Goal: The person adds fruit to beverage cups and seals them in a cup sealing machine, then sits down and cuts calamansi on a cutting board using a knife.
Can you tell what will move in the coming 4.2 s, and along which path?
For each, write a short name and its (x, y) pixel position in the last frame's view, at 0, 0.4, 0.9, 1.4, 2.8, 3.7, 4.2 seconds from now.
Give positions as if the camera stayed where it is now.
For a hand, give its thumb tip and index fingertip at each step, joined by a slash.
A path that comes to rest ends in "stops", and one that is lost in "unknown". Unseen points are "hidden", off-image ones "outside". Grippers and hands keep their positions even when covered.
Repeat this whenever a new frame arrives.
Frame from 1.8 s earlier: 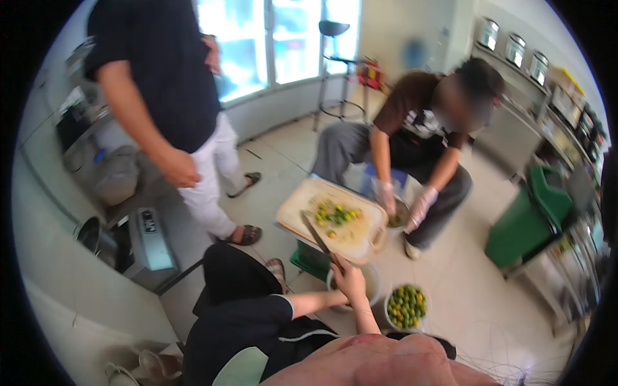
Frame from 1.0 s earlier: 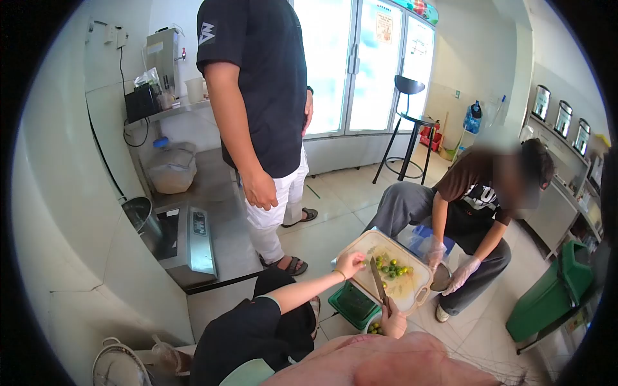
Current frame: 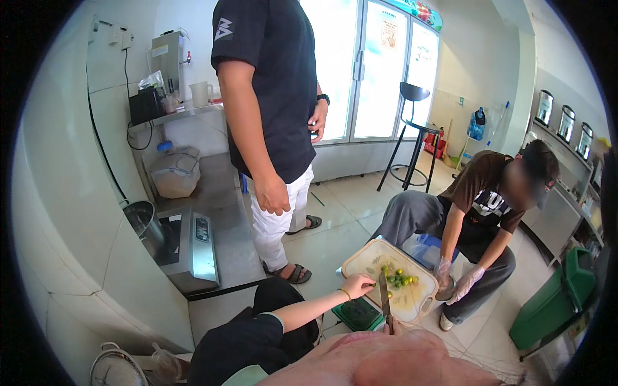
kitchen knife with wooden handle: (385, 302) (386, 302) (383, 298) (382, 297) (379, 294) (376, 301) (400, 318)
right hand: (388, 327)/(394, 318) (387, 327)/(394, 319) (384, 320)/(390, 312) (382, 318)/(389, 311) (378, 316)/(386, 308) (371, 324)/(380, 318) (403, 342)/(411, 330)

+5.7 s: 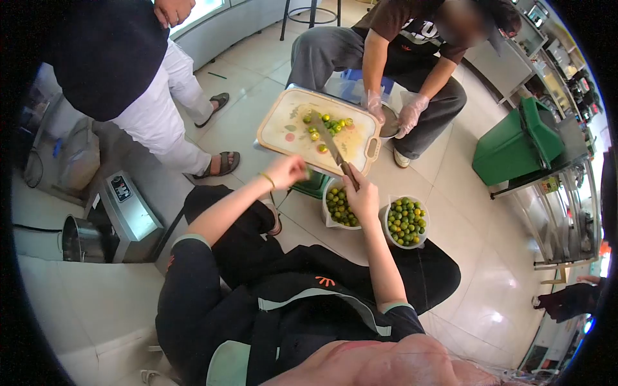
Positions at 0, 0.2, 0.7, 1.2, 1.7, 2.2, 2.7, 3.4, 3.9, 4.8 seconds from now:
kitchen knife with wooden handle: (334, 151) (325, 153) (308, 157) (308, 158) (311, 160) (305, 159) (304, 157) (308, 158) (305, 156) (312, 165)
small green calamansi: (307, 174) (288, 136) (290, 138) (285, 136) (293, 140) (293, 140) (293, 139) (296, 136) (304, 132) (304, 132)
left hand: (305, 176)/(304, 169) (288, 141)/(285, 133) (287, 138)/(287, 132) (285, 141)/(282, 139) (288, 144)/(287, 144) (286, 145)/(287, 143) (288, 141)/(290, 144) (288, 138)/(292, 137) (316, 187)/(314, 188) (349, 226)/(350, 216)
right hand: (345, 177)/(350, 165) (333, 182)/(340, 170) (319, 185)/(325, 173) (319, 187)/(325, 177) (321, 188)/(327, 177) (316, 186)/(322, 174) (312, 182)/(316, 169) (319, 187)/(324, 170) (319, 182)/(323, 168) (328, 195)/(331, 180)

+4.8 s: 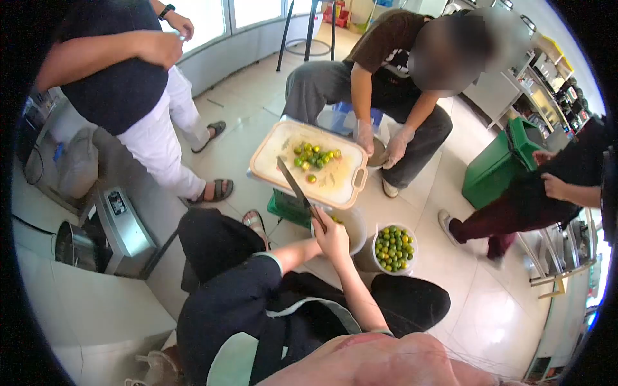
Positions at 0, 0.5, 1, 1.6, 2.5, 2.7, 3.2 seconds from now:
kitchen knife with wooden handle: (300, 194) (311, 187) (296, 190) (289, 178) (321, 199) (297, 191) (313, 189)
small green calamansi: hidden (280, 169) (282, 174) (282, 172) (293, 157) stops
left hand: (337, 253)/(338, 244) (280, 176)/(281, 167) (279, 174)/(279, 171) (280, 172)/(281, 171) (294, 204)/(295, 202) (333, 238)/(330, 233) (337, 243)/(336, 238)
right hand: (315, 222)/(318, 208) (320, 211)/(325, 199) (307, 215)/(311, 203) (291, 196)/(296, 196) (331, 226)/(336, 213) (310, 213)/(313, 200) (323, 215)/(327, 202)

